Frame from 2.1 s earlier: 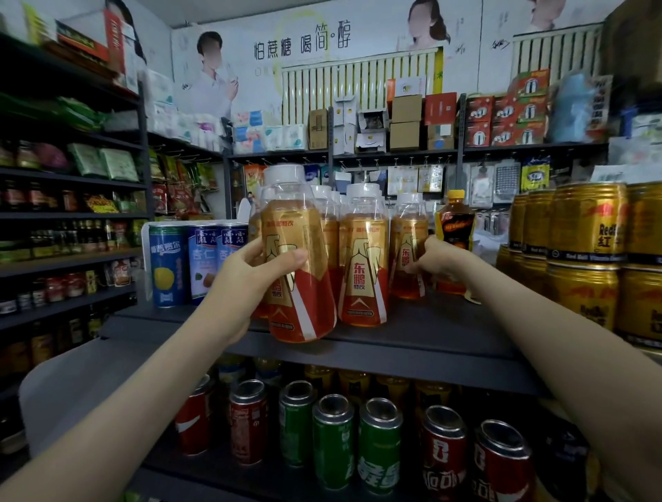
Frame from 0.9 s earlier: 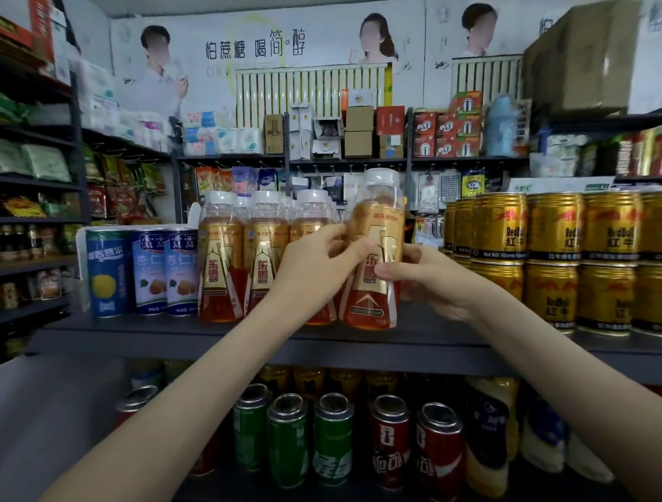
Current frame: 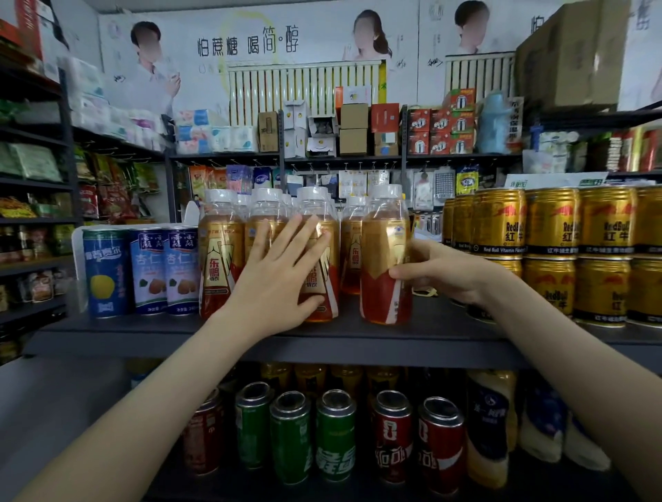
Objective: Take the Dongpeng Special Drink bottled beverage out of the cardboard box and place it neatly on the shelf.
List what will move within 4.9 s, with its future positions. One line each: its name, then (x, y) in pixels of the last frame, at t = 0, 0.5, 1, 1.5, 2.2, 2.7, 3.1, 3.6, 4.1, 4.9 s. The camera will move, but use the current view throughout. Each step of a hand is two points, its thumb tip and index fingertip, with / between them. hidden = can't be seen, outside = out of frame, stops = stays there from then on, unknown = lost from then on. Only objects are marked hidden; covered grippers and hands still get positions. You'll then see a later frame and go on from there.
Dongpeng gold and red bottle with clear cap: (386, 257) (360, 249) (356, 246) (356, 270) stops
left hand: (320, 297)/(322, 230) (319, 298)/(317, 227) (314, 293)/(314, 232) (223, 458)/(234, 423) unknown
right hand: (388, 278)/(378, 251) (345, 264)/(379, 240) (353, 256)/(375, 235) (245, 440)/(244, 446) outside outside outside outside outside outside

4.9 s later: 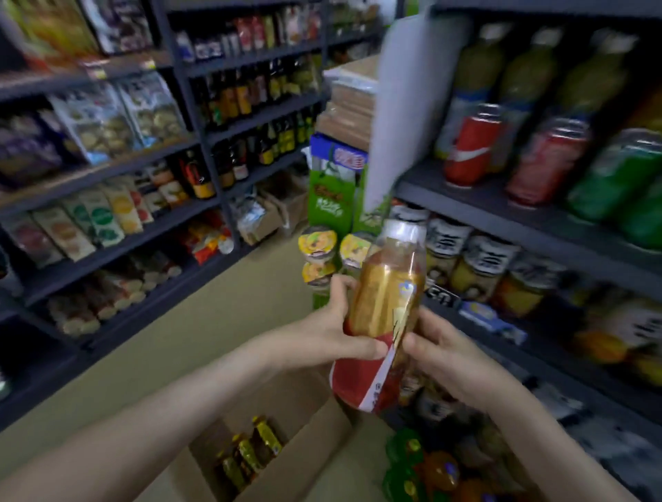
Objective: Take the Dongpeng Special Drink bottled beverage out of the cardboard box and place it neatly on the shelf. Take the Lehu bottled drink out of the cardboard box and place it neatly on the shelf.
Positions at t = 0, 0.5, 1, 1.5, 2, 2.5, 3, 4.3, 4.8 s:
Dongpeng gold and red bottle with clear cap: (381, 316) hidden hidden outside outside outside stops
Lehu black and yellow bottle with yellow cap: (268, 436) (268, 436) (268, 436) (268, 436) (268, 436) (268, 436) (268, 436) (285, 422) (272, 389)
Lehu black and yellow bottle with yellow cap: (248, 454) (248, 454) (248, 454) (248, 454) (248, 454) (248, 454) (248, 454) (252, 453) (234, 398)

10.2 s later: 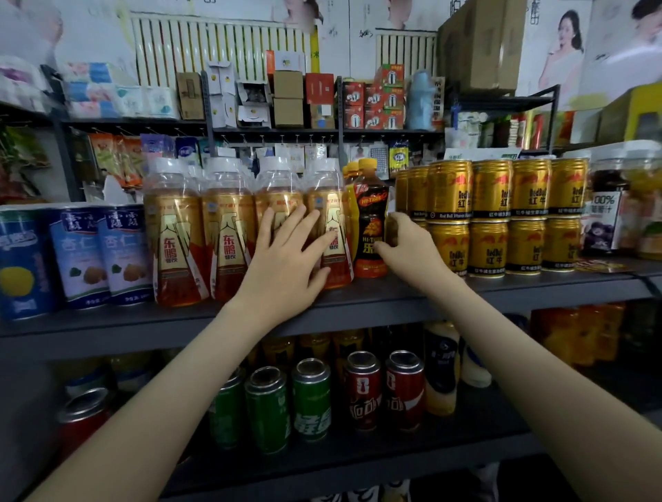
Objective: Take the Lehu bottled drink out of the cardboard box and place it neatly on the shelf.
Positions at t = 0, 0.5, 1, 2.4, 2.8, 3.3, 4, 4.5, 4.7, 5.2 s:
Lehu black and yellow bottle with yellow cap: hidden hidden hidden hidden hidden outside outside (482, 326) (437, 279) (412, 243)
left hand: (325, 267)/(327, 234) outside unknown
right hand: (375, 241)/(385, 220) outside unknown

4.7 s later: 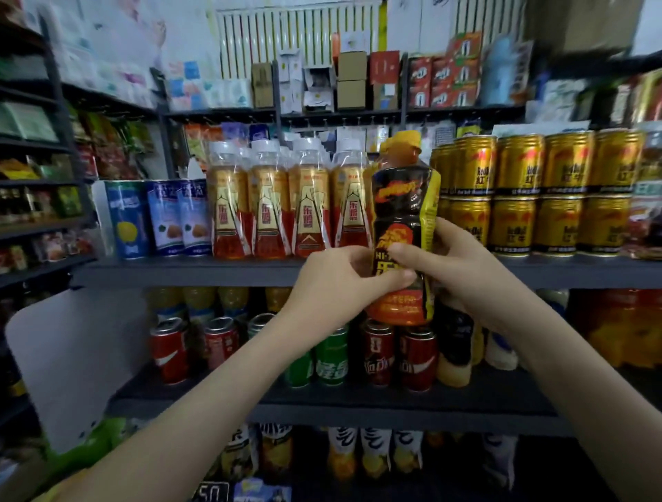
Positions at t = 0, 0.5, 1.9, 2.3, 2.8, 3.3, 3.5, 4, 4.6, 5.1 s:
Lehu black and yellow bottle with yellow cap: (401, 230) (402, 205) (393, 199) (409, 197) stops
left hand: (413, 271)/(393, 264) (357, 238)/(364, 225) (392, 239)/(375, 172) (423, 234)/(399, 173) (429, 239)/(418, 170) (374, 211)/(359, 146) (387, 215)/(368, 157) (343, 229)/(340, 172) (328, 151)/(320, 99) (377, 162)/(368, 129)
right hand: (393, 250)/(391, 227) (397, 224)/(396, 205) (402, 210)/(419, 168) (470, 243)/(481, 170) (427, 235)/(419, 151) (418, 235)/(403, 148) (416, 235)/(401, 148) (386, 235)/(378, 153) (375, 109)/(359, 75) (399, 139)/(383, 145)

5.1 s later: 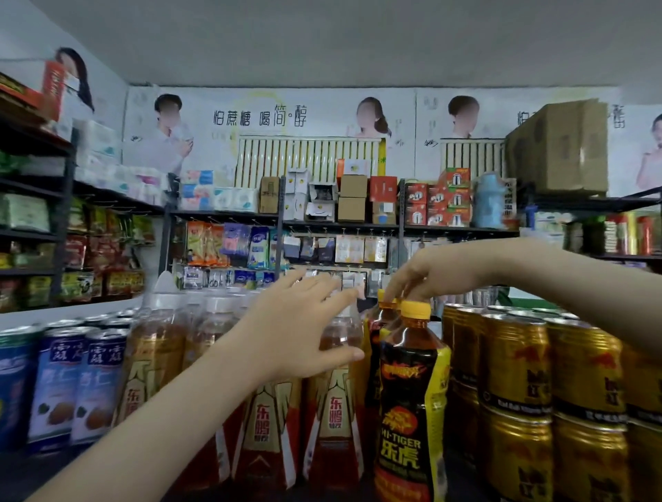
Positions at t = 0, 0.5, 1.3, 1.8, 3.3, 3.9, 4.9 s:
Lehu black and yellow bottle with yellow cap: (379, 347) (379, 347) (379, 347) (379, 347) (379, 347) (379, 347) (390, 357)
Lehu black and yellow bottle with yellow cap: (391, 367) (401, 364) (407, 380) (403, 375) stops
Lehu black and yellow bottle with yellow cap: hidden hidden hidden hidden (378, 342) (392, 341) hidden
left hand: (371, 349)/(360, 287) (370, 343)/(358, 286) (374, 343)/(362, 289) (375, 333)/(370, 292) (365, 326)/(339, 308) (368, 328)/(344, 306) (362, 326)/(339, 304)
right hand: (402, 301)/(379, 303) (411, 303)/(392, 303) (425, 327)/(421, 322) (394, 287)/(368, 285) (395, 285)/(376, 290) (392, 290)/(381, 290) (388, 301)/(378, 301)

